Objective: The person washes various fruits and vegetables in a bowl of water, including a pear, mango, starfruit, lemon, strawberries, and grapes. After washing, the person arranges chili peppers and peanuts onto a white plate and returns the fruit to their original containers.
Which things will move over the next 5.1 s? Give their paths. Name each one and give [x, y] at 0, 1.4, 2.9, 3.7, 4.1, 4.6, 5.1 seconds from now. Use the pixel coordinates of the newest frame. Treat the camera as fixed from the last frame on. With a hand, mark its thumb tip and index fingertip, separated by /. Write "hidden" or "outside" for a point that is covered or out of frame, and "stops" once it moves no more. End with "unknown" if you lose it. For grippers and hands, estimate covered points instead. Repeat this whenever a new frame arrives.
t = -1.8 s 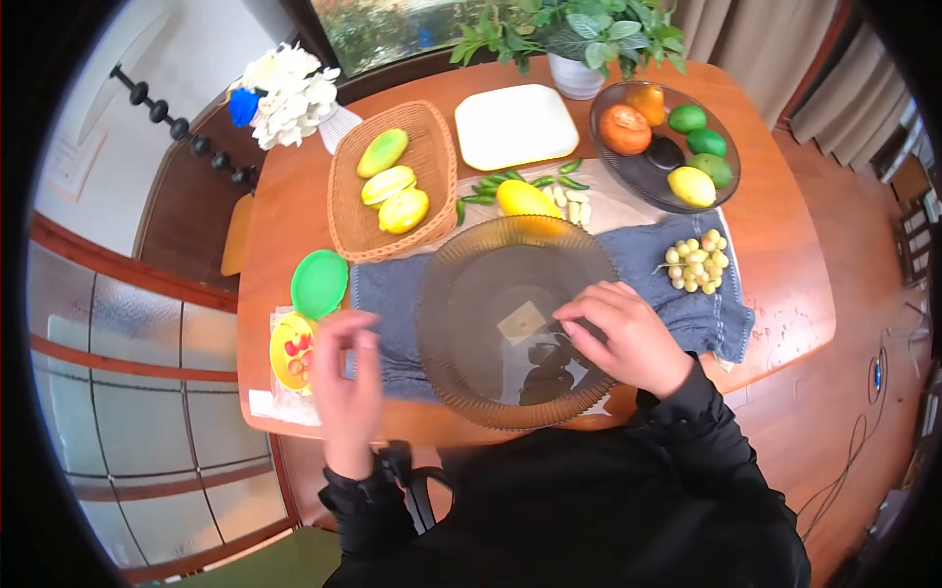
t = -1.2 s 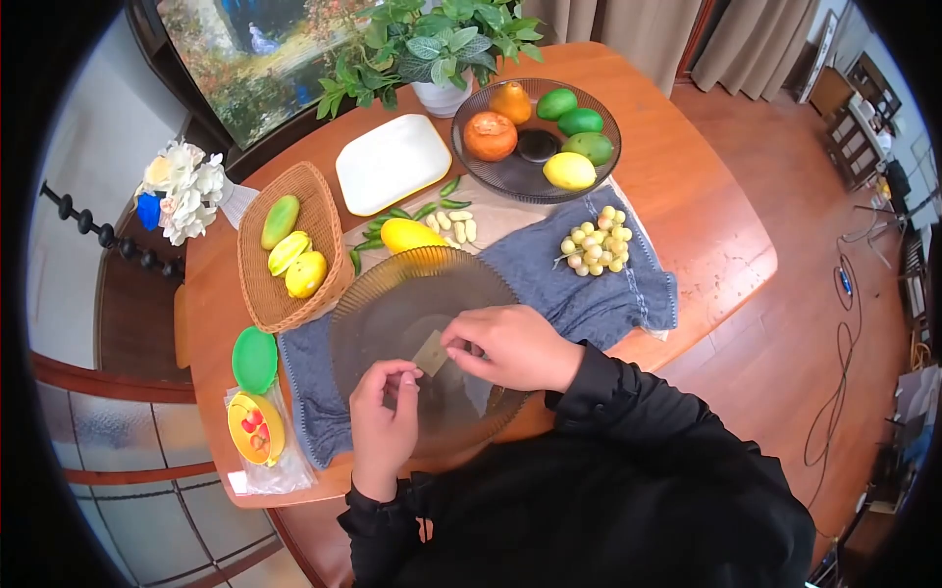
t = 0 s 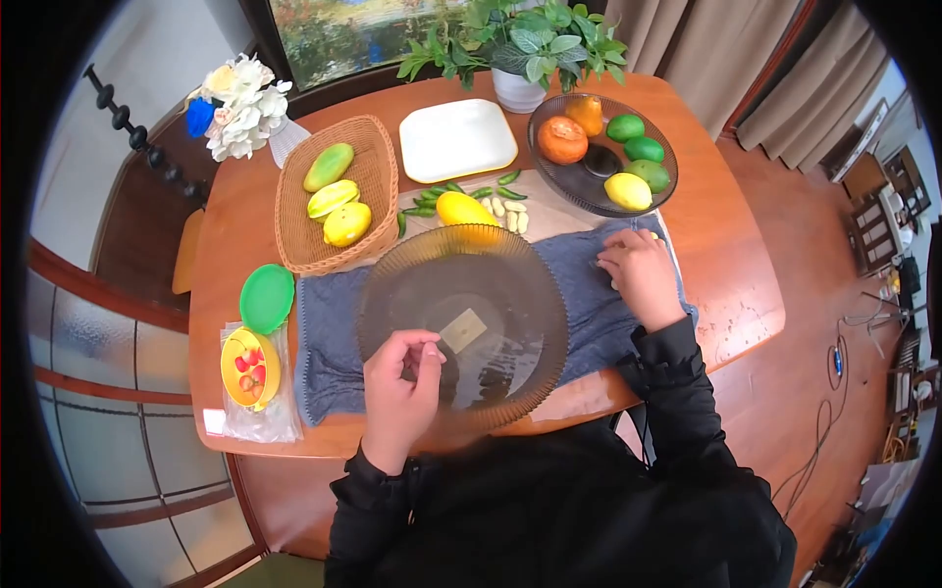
bunch of green grapes: [636, 240] [472, 321] [464, 328] [461, 334] stops
left hand: [430, 346]/[434, 340] [460, 373]/[440, 310] [431, 355]/[443, 314] [451, 351]/[451, 323] [435, 343]/[434, 313] [444, 348]/[443, 317] [464, 367]/[459, 338]
right hand: [607, 266]/[606, 260] [497, 280]/[498, 271] [498, 328]/[491, 313] [510, 335]/[488, 333] [502, 338]/[473, 332] [493, 338]/[484, 324] [496, 357]/[467, 331]

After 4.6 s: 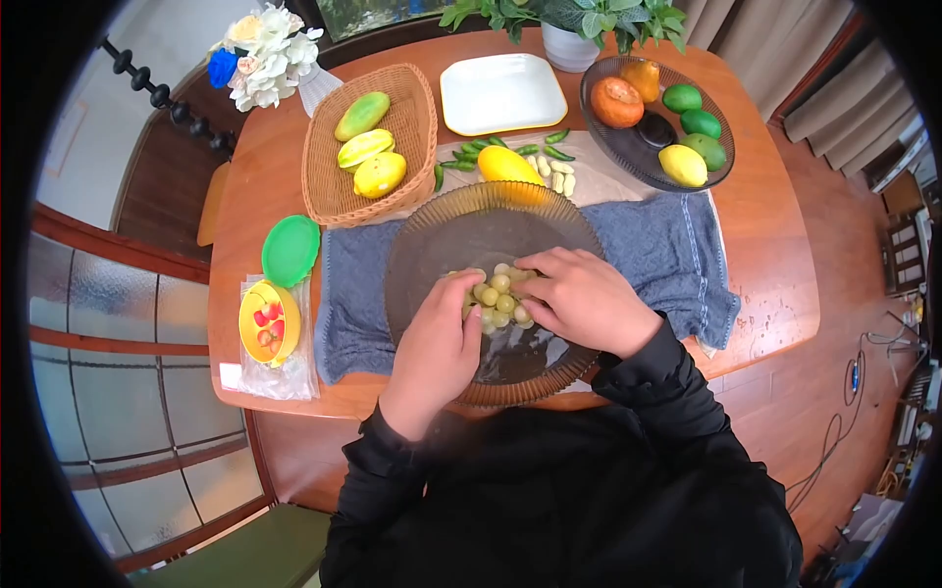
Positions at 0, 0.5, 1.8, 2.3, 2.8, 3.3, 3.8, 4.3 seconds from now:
left hand: [477, 313]/[478, 280] [496, 335]/[493, 304] [487, 326]/[486, 297] [490, 325]/[488, 285] [496, 331]/[488, 282] [497, 332]/[493, 285] [494, 334]/[496, 292] [490, 332]/[491, 288]
right hand: [530, 307]/[521, 290] [532, 327]/[503, 296] [529, 344]/[519, 321] [525, 331]/[518, 314] [531, 323]/[516, 313] [543, 308]/[519, 307] [547, 311]/[534, 317] [532, 309]/[517, 290]

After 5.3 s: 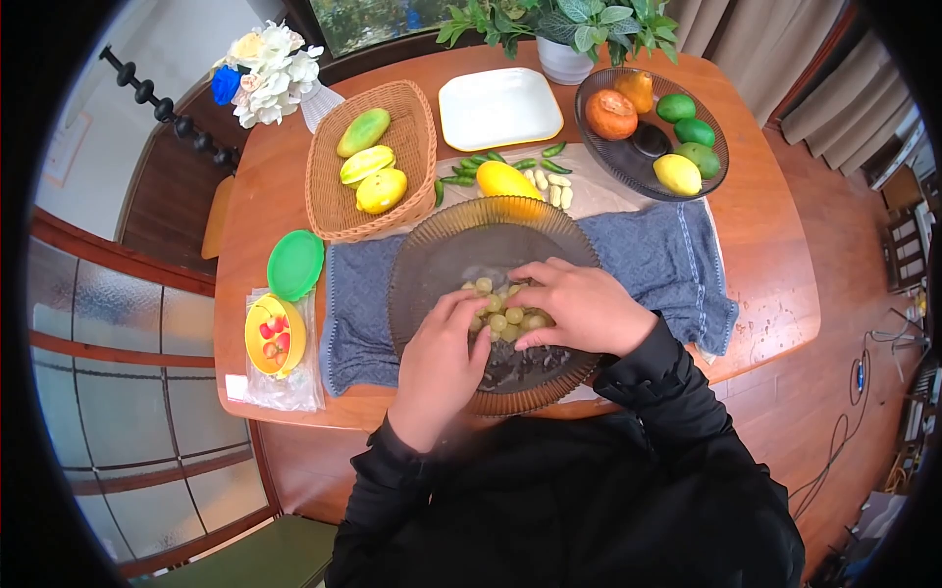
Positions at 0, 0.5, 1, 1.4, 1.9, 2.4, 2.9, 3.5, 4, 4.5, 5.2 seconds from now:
bunch of green grapes: [503, 313] [507, 313] [514, 310] [515, 327] [476, 311] [473, 314] [442, 310] [461, 309] [462, 309] [493, 315] [485, 310]
left hand: [486, 332]/[483, 302] [491, 344]/[489, 298] [505, 339]/[490, 292] [512, 347]/[490, 279] [432, 280]/[471, 266] [440, 277]/[480, 263] [415, 272]/[448, 253] [438, 268]/[458, 236] [441, 271]/[450, 239] [467, 297]/[477, 247] [477, 277]/[442, 231]
right hand: [525, 339]/[517, 304] [538, 333]/[519, 299] [521, 336]/[519, 297] [502, 302]/[509, 286] [490, 267]/[479, 298] [451, 287]/[466, 303] [425, 239]/[432, 284] [456, 235]/[436, 256] [457, 255]/[455, 256] [491, 233]/[468, 263] [507, 240]/[451, 245]

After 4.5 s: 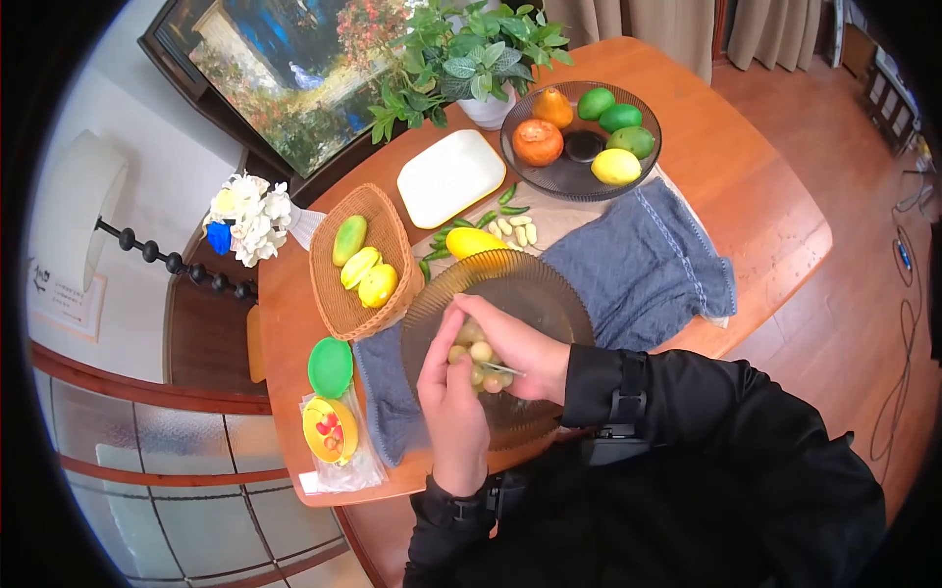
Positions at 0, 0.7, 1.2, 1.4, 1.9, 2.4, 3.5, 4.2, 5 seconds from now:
bunch of green grapes: [483, 362] [479, 359] [486, 356] [474, 362] [492, 362] [476, 340] [481, 354] [480, 361] [430, 344]
left hand: [453, 354]/[452, 311] [456, 336]/[422, 307] [477, 350]/[435, 305] [450, 342]/[419, 302] [494, 358]/[460, 292] [459, 352]/[429, 293] [453, 325]/[432, 294] [454, 339]/[422, 294] [403, 343]/[404, 325]
right hand: [459, 295]/[448, 327] [472, 297]/[436, 315] [467, 286]/[448, 309] [459, 298]/[433, 320] [476, 277]/[435, 318] [495, 271]/[442, 295] [462, 292]/[433, 320] [456, 305]/[437, 331] [436, 361]/[433, 305]

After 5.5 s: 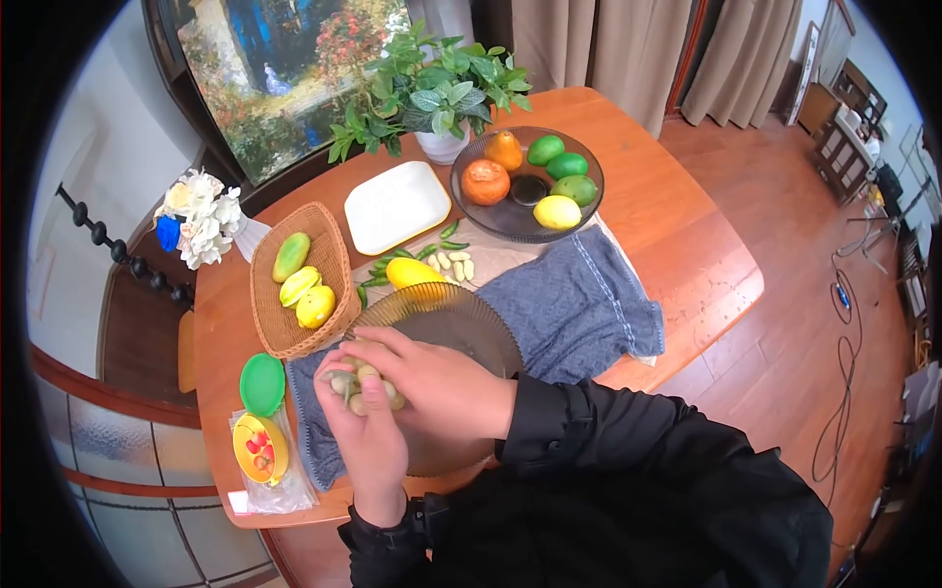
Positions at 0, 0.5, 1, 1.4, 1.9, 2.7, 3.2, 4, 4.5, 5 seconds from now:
bunch of green grapes: [364, 382] [429, 262] [546, 152] [536, 172] [519, 193] stops
smooth yellow mango: [417, 276] [417, 276] [413, 272] [411, 269] [409, 267] [452, 387] [449, 392] [444, 387] [439, 391] [433, 390]
left hand: [364, 375]/[347, 356] [407, 404]/[373, 353] [429, 415]/[425, 390] [413, 410]/[419, 398] [392, 411]/[399, 408] [395, 402]/[388, 385] [417, 406]/[415, 382] [438, 408]/[419, 374] [428, 398]/[417, 375] [419, 389]/[407, 382]
right hand: [388, 410]/[347, 346] [408, 286]/[421, 225] [532, 143]/[552, 123] [526, 167]/[544, 134] [397, 286]/[399, 254] [466, 393]/[438, 367] [472, 397]/[438, 366] [463, 410]/[433, 360] [445, 397]/[432, 365] [447, 403]/[426, 364]

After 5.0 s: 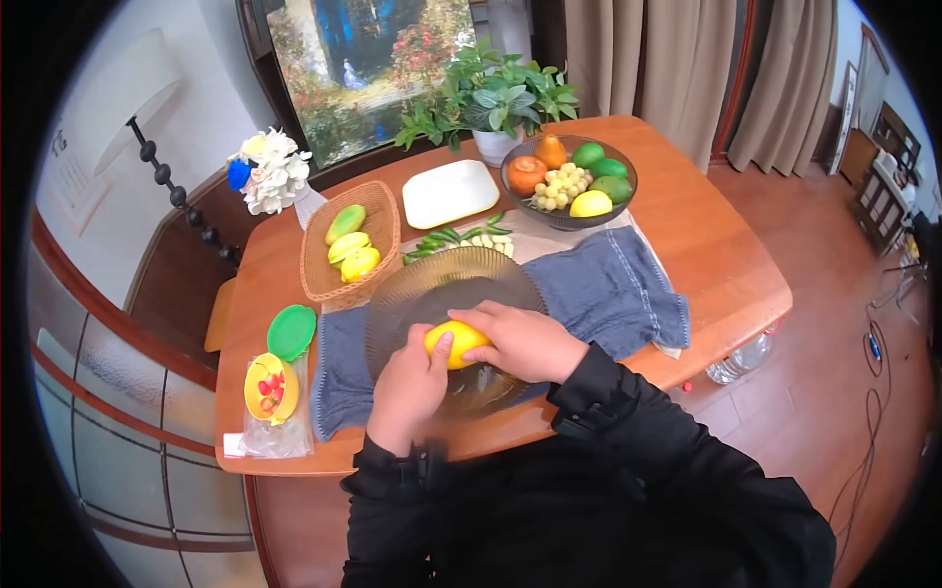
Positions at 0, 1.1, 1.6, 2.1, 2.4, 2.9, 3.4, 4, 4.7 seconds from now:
smooth yellow mango: [458, 344] [459, 342] [458, 337] [444, 330] [346, 263] [357, 270] [352, 273] hidden hidden
left hand: [444, 338]/[434, 337] [453, 339]/[437, 324] [440, 336]/[435, 315] [453, 358]/[423, 307] [353, 285]/[323, 248] [343, 280]/[338, 260] [363, 271]/[351, 261] [385, 239]/[371, 248] [377, 247]/[373, 242]
right hand: [468, 352]/[455, 313] [466, 345]/[460, 305] [465, 342]/[459, 308] [472, 326]/[467, 287] [469, 330]/[468, 290] [469, 335]/[468, 300] [467, 342]/[466, 303] [486, 337]/[473, 302] [471, 346]/[470, 311]

